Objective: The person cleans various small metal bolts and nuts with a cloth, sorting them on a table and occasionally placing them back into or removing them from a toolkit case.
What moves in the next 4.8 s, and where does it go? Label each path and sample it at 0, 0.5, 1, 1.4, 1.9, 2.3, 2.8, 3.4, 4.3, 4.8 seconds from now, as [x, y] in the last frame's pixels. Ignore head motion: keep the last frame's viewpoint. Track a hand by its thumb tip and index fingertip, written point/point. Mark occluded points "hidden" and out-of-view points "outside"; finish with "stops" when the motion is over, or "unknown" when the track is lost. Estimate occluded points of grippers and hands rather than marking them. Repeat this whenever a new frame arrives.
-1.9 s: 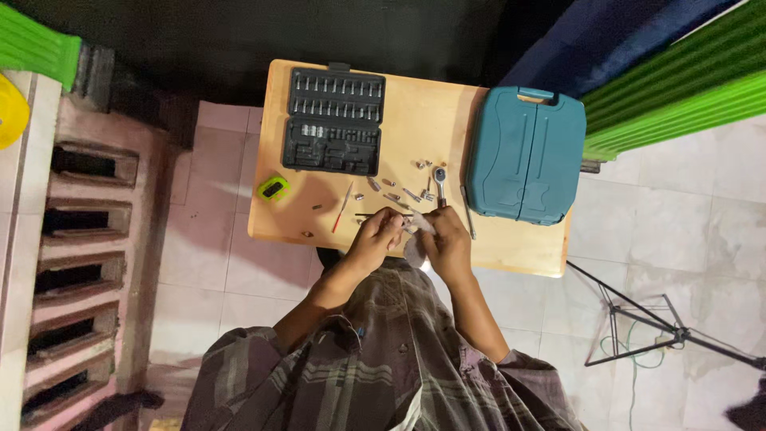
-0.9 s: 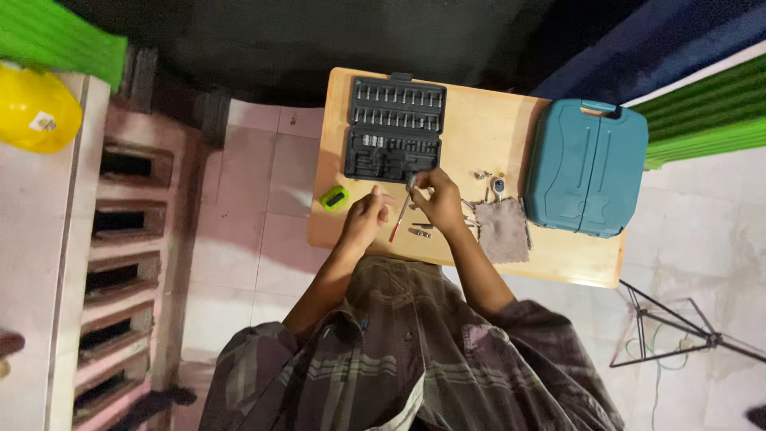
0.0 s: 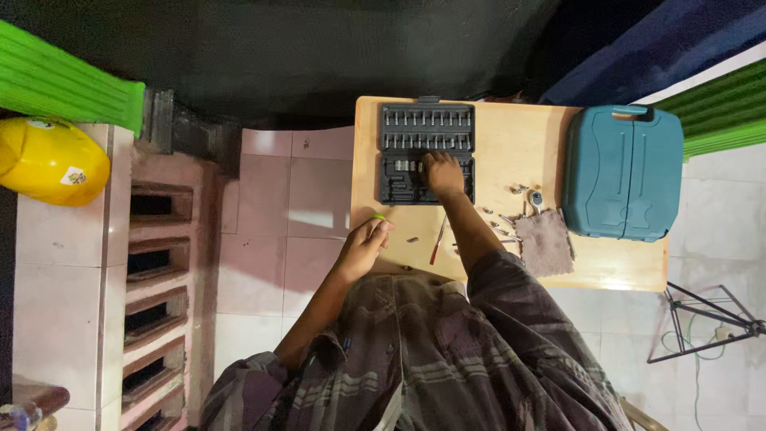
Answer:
grey cleaning cloth: [545, 243] [545, 243] [545, 243] [545, 243] [545, 243] [545, 243] [545, 243] [545, 243] [521, 237] [507, 235]
chrome bit adapter: [527, 241] [527, 241] [527, 241] [527, 241] [527, 241] [527, 241] [527, 241] [522, 249] [530, 259] hidden
left hand: [385, 223]/[393, 230] [409, 225]/[416, 232] [423, 232]/[428, 238] [418, 231]/[422, 237] [437, 233]/[440, 239] [472, 242]/[468, 249] [471, 245]/[469, 249] [458, 228]/[455, 222] [465, 229]/[463, 240] [491, 231]/[491, 230]
right hand: [422, 165]/[424, 160] [447, 173]/[451, 160] [438, 184]/[437, 166] [436, 190]/[435, 168] [476, 200]/[480, 192] [501, 219]/[505, 206] [475, 211]/[480, 205] [478, 232]/[481, 225] [523, 225]/[521, 221] [511, 248]/[517, 245]

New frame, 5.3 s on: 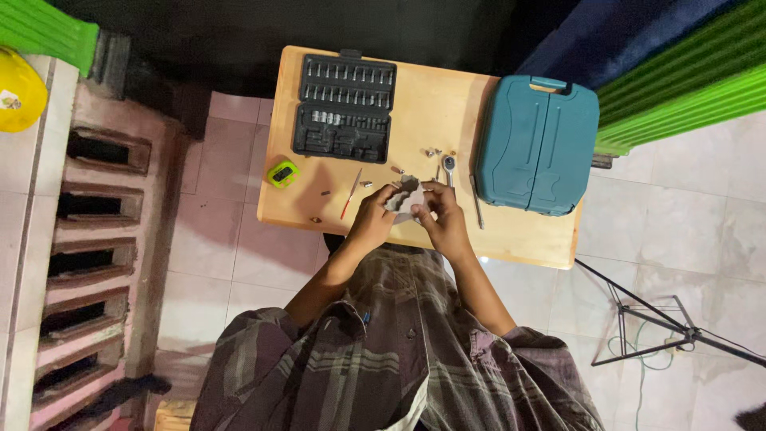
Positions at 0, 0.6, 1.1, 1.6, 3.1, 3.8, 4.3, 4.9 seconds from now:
grey cleaning cloth: [407, 199] [410, 202] [413, 236] [408, 223] [418, 230] [438, 209] [423, 218] [418, 216]
left hand: [401, 201]/[403, 193] [396, 198]/[395, 198] [407, 205]/[403, 201] [406, 203]/[404, 200] [412, 194]/[415, 200] [400, 189]/[408, 194] [405, 191]/[408, 200] [406, 194]/[404, 212]
right hand: [417, 208]/[425, 192] [407, 217]/[414, 201] [413, 216]/[416, 211] [422, 215]/[418, 205] [423, 212]/[427, 206] [452, 202]/[453, 190] [420, 218]/[422, 209] [418, 224]/[421, 214]

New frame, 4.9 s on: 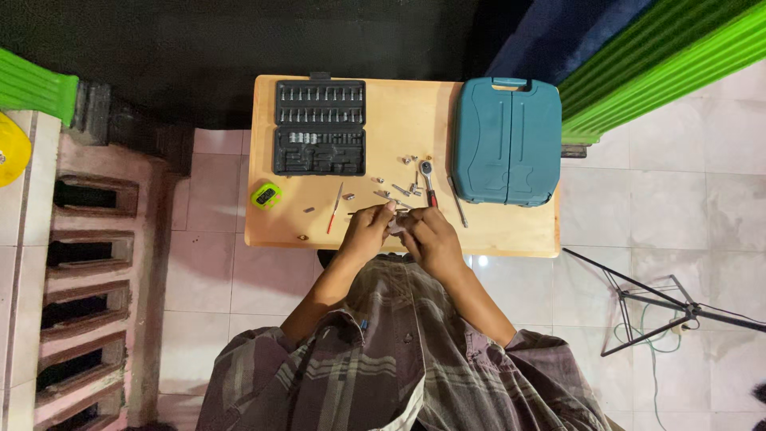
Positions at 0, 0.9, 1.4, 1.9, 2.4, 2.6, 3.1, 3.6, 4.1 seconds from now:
grey cleaning cloth: [400, 224] [406, 236] [390, 222] [374, 214] [370, 210] [369, 210] [369, 206] [373, 205] [387, 201]
chrome bit adapter: hidden [390, 222] [327, 189] [330, 157] [334, 152] [333, 152] [335, 151] [338, 153] [335, 157]
left hand: [392, 204]/[393, 222] [388, 230]/[384, 223] [324, 191]/[332, 176] [334, 155]/[325, 158] [335, 155]/[332, 153] [335, 158]/[333, 155] [330, 166]/[339, 155] [331, 169]/[343, 157] [318, 167]/[322, 159]
right hand: [404, 231]/[405, 222] [417, 222]/[414, 215] [403, 205]/[406, 203] [390, 201]/[394, 200] [388, 199]/[391, 198] [385, 197]/[389, 195] [386, 193]/[390, 191] [387, 194]/[390, 191] [401, 193]/[404, 193]

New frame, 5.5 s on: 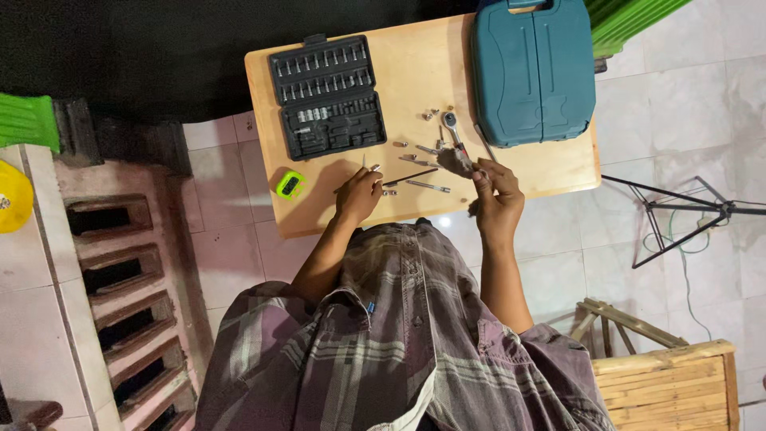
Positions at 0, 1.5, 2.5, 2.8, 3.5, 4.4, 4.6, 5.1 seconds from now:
grey cleaning cloth: [460, 162] [492, 192] [456, 190] [459, 192] [478, 173] [511, 195] [508, 195] [514, 200]
short chrome extension bar: [427, 150] [427, 150] [427, 150] [427, 150] [427, 150] [427, 150] [427, 150] [439, 140]
left hand: [379, 181]/[380, 176] [387, 185]/[384, 177] [378, 195]/[377, 186] [383, 191]/[379, 186] [402, 171]/[397, 164] [420, 145]/[421, 139] [418, 144]/[418, 143] [429, 145]/[425, 142]
right hand: [474, 170]/[474, 165] [505, 173]/[508, 168] [483, 172]/[472, 176] [481, 172]/[472, 179] [513, 165]/[503, 175] [542, 189]/[531, 191] [538, 189]/[527, 191] [545, 195]/[533, 190]

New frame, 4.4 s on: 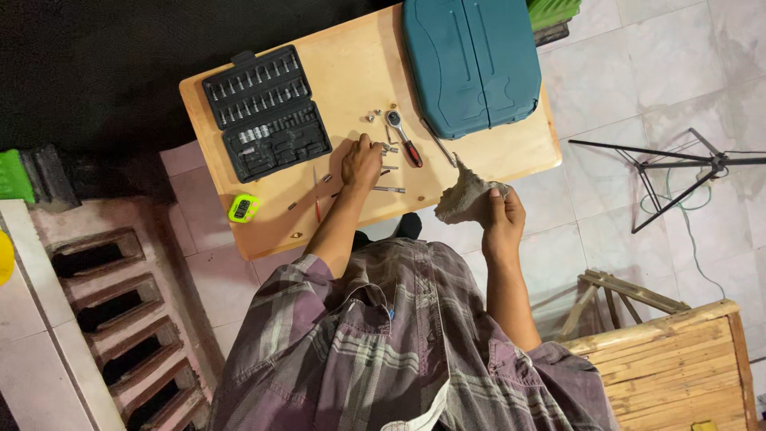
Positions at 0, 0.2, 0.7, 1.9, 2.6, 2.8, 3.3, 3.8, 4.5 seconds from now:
grey cleaning cloth: [467, 199] [464, 198] [469, 203] [353, 226] [335, 219] [344, 214] [293, 240] [278, 247] [284, 243]
short chrome extension bar: [389, 148] [389, 148] [393, 144] hidden [340, 190] [323, 192] [311, 207] [296, 215] [304, 224]
left hand: [379, 153]/[380, 146] [377, 151]/[378, 150] [388, 151]/[383, 149] [345, 212]/[351, 211] [298, 207]/[303, 219] [277, 211]/[284, 225] [274, 222]/[283, 219] [257, 231]/[259, 230] [274, 239]/[280, 241]
right hand: [496, 189]/[486, 192] [492, 190]/[482, 192] [499, 195]/[487, 191] [361, 213]/[357, 205] [349, 200]/[344, 197] [363, 194]/[355, 189] [288, 218]/[291, 217] [276, 233]/[281, 226] [284, 232]/[285, 223]

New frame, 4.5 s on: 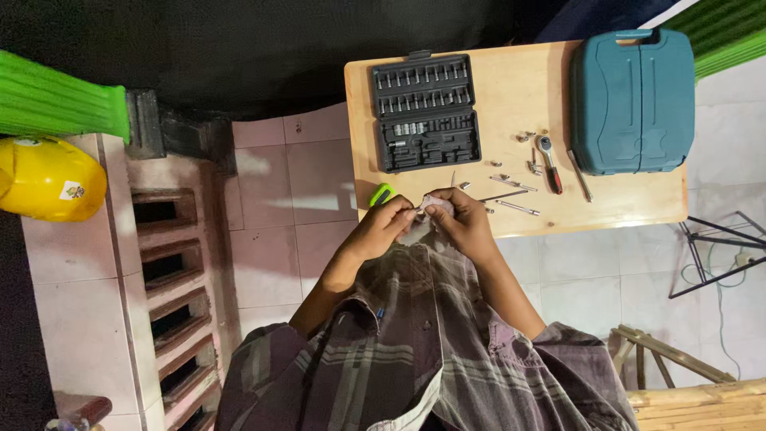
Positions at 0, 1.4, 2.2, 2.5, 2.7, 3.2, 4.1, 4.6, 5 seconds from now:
grey cleaning cloth: [426, 220] [456, 197] [453, 191] [453, 195] [452, 201] [515, 206] [581, 213] [580, 206] [534, 217]
short chrome extension bar: [418, 211] [406, 143] [405, 142] [410, 144] [412, 144] [425, 148] stops
left hand: [413, 214]/[414, 218] [394, 154]/[389, 151] [389, 158]/[394, 149] [392, 161]/[398, 151] [395, 161]/[400, 150] [433, 183]/[434, 177] [474, 194]/[472, 191] [451, 200]/[450, 191] [518, 228]/[518, 204]
right hand: [431, 209]/[430, 201] [469, 186]/[470, 188] [465, 185]/[465, 183] [464, 190]/[464, 188] [467, 197]/[468, 192] [540, 193]/[536, 194] [623, 197]/[618, 197] [592, 190]/[597, 184] [545, 213]/[544, 202]

